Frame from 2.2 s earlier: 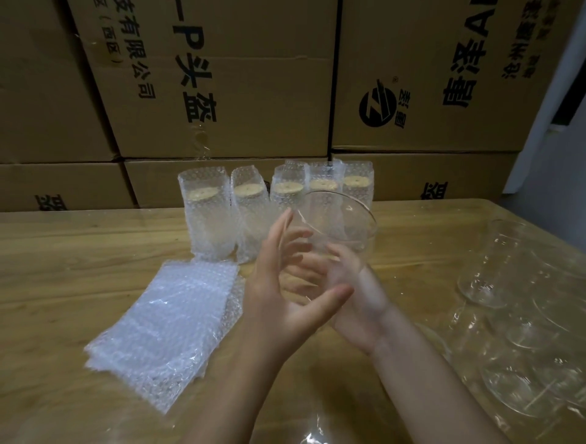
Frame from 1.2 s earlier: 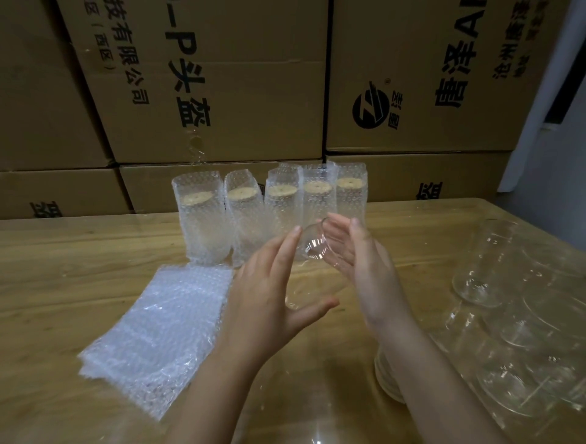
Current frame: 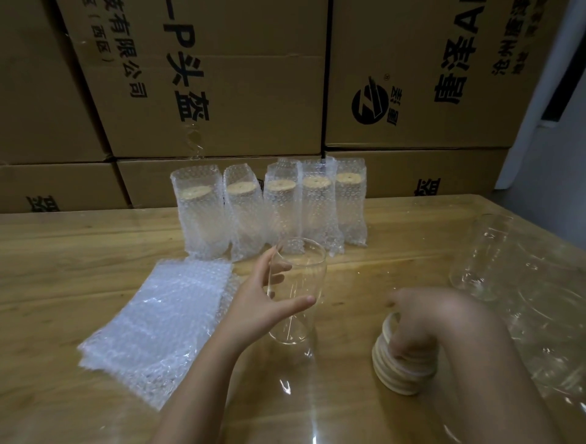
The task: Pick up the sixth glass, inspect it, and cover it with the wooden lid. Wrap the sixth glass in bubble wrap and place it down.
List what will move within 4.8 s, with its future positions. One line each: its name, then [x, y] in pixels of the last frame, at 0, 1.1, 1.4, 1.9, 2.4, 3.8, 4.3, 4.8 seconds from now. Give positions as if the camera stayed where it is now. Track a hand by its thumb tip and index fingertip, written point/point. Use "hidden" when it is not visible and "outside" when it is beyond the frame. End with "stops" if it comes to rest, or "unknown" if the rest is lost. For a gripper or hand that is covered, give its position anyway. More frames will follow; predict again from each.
clear drinking glass: [296, 291] [298, 302] [293, 302] [294, 302] [293, 306] stops
round wooden lid with hole: [409, 341] [300, 255] stops
bubble wrap pouch: [160, 331] [160, 331] [160, 317] [162, 312] [178, 257] [260, 211] [268, 277] [278, 261]
left hand: [317, 301]/[285, 240] [318, 309]/[299, 254] [246, 275]/[237, 275] [209, 301]/[212, 292] [148, 237]/[166, 238] [220, 250]/[214, 245] [186, 249]/[178, 228] [293, 238]/[278, 251]
right hand: [384, 355]/[382, 309] [295, 277]/[302, 259] [295, 280]/[303, 261] [296, 278]/[304, 261] [276, 284]/[282, 217] [360, 219]/[351, 217] [358, 229]/[351, 209] [286, 253]/[285, 213]

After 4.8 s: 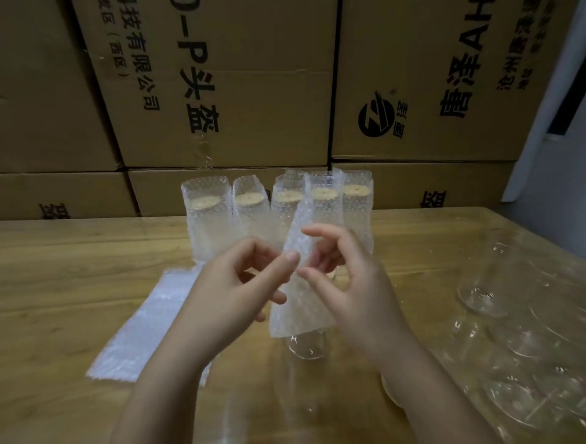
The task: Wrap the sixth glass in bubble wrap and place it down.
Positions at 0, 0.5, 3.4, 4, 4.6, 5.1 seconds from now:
clear drinking glass: [308, 331] [308, 331] [308, 331] [312, 312] [326, 255] [297, 258]
round wooden lid with hole: [309, 270] [309, 270] [309, 270] [318, 267] [397, 206] [338, 244]
bubble wrap pouch: [298, 279] [291, 290] [299, 271] [269, 285] [276, 296] [279, 293]
left hand: [305, 253]/[289, 265] [312, 266]/[294, 284] [287, 244]/[292, 228] [261, 248]/[253, 245] [261, 251]/[258, 250] [280, 247]/[280, 241]
right hand: [297, 267]/[297, 228] [273, 290]/[290, 259] [301, 263]/[284, 235] [295, 298]/[317, 268] [386, 224]/[387, 197] [303, 267]/[339, 206]

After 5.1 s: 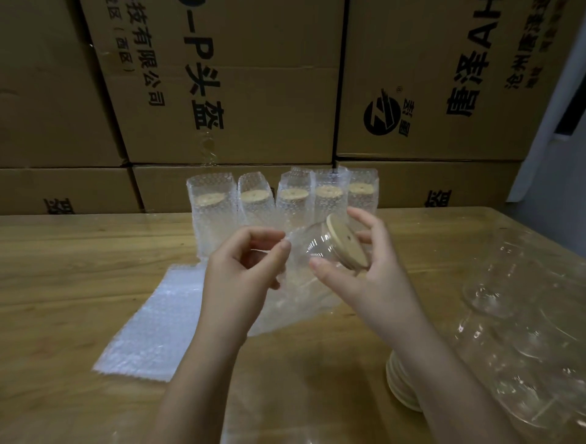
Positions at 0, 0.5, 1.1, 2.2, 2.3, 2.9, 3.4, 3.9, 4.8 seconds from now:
clear drinking glass: [307, 255] [317, 249] [321, 316] [301, 319] [305, 319] [308, 320] [307, 319] [340, 277] [369, 235]
round wooden lid with hole: [347, 241] [366, 236] [337, 274] [297, 276] [303, 274] [309, 274] [308, 274] [347, 232] [372, 202]
bubble wrap pouch: [291, 288] [299, 265] [307, 338] [303, 310] [304, 310] [306, 308] [304, 300] [333, 267] [368, 226]
left hand: [288, 243]/[288, 237] [322, 297]/[303, 216] [350, 313]/[327, 231] [259, 268]/[259, 268] [248, 269]/[262, 265] [268, 271]/[264, 270] [266, 335]/[262, 273] [274, 292]/[280, 291] [284, 315]/[291, 311]
right hand: [312, 264]/[348, 203] [327, 252]/[357, 205] [311, 286]/[333, 263] [352, 258]/[348, 266] [352, 260]/[347, 268] [360, 251]/[350, 253] [326, 344]/[330, 257] [334, 268]/[344, 241] [353, 225]/[388, 207]

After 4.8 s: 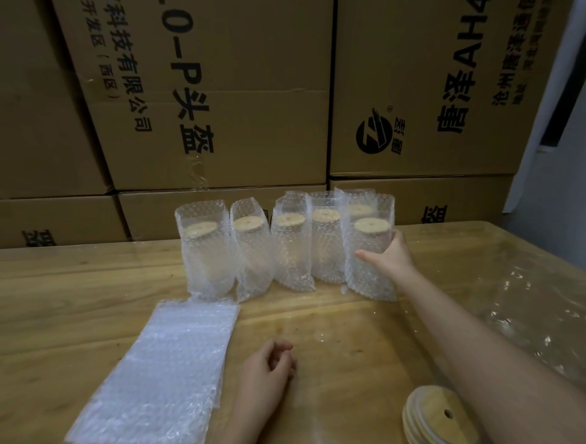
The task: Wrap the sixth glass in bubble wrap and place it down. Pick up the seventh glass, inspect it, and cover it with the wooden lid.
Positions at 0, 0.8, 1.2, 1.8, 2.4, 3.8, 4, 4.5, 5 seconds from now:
clear drinking glass: [371, 260] [386, 272] stops
bubble wrap pouch: [369, 251] [388, 265] stops
clear drinking glass: [582, 407] [582, 407] [570, 407] [352, 317] [276, 336] [300, 334] [304, 337] [288, 328] [318, 345]
left hand: [285, 355]/[292, 352] [276, 361]/[287, 361] [268, 399]/[279, 394] [273, 353]/[291, 352] [240, 341]/[279, 345] [254, 344]/[274, 339] [258, 345]/[278, 336] [240, 342]/[271, 334] [267, 343]/[283, 330]
right hand: [353, 250]/[388, 229] [398, 297]/[409, 276] [571, 351]/[544, 325] [376, 296]/[360, 257] [300, 339]/[285, 305] [316, 326]/[310, 285] [315, 325]/[319, 272] [308, 339]/[316, 334] [350, 316]/[319, 318]

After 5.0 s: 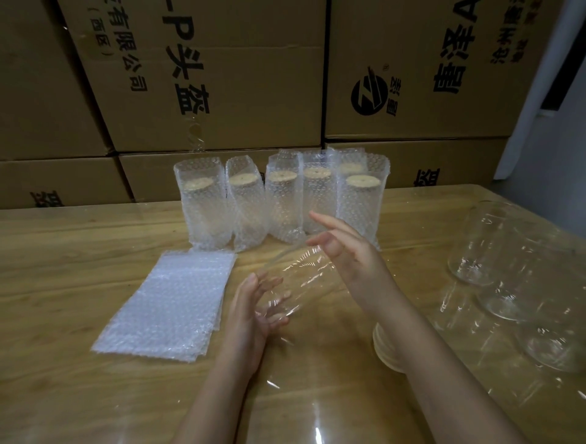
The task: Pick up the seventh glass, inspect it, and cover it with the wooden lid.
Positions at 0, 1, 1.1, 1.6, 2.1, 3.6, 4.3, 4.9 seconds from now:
clear drinking glass: [302, 277] [309, 261] [303, 260] [341, 245] [295, 228] [296, 242] [306, 228] [316, 244]
left hand: [257, 271]/[273, 267] [260, 231]/[275, 228] [254, 227]/[271, 229] [338, 259]/[324, 202] [295, 214]/[272, 180] [315, 236]/[278, 194] [333, 259]/[264, 179] [337, 282]/[311, 201]
right hand: [321, 234]/[301, 248] [331, 290]/[309, 232] [323, 290]/[305, 225] [370, 200]/[388, 166] [318, 224]/[328, 172] [316, 219]/[314, 171] [316, 224]/[283, 247] [331, 216]/[317, 181]

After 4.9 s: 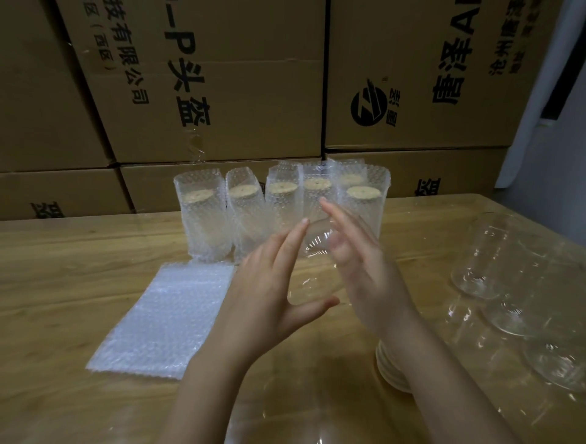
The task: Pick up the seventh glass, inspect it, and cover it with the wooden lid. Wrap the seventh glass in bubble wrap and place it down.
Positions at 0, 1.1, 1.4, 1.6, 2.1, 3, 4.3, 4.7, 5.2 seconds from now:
clear drinking glass: [316, 261] [306, 293] [305, 295] [305, 296] [303, 302] [302, 304] [300, 310] stops
round wooden lid with hole: [405, 348] [409, 339] [363, 242] [317, 241] [303, 256] [303, 257] hidden [302, 257] hidden
bubble wrap pouch: [163, 320] [163, 320] [163, 320] [163, 320] [163, 320] [187, 290] [344, 245] [333, 263] [283, 235]
left hand: [339, 300]/[311, 217] [326, 307]/[297, 261] [333, 308]/[297, 262] [328, 311]/[297, 264] [311, 304]/[299, 267] [163, 274]/[178, 265] [262, 269]/[240, 211] [263, 280]/[260, 256] unknown
right hand: [332, 233]/[317, 197] [391, 357]/[389, 329] [336, 259]/[351, 217] [302, 267]/[320, 223] [294, 274]/[307, 251] [295, 271]/[305, 244] [382, 222]/[364, 219] [389, 229]/[367, 214] [399, 213]/[382, 210]

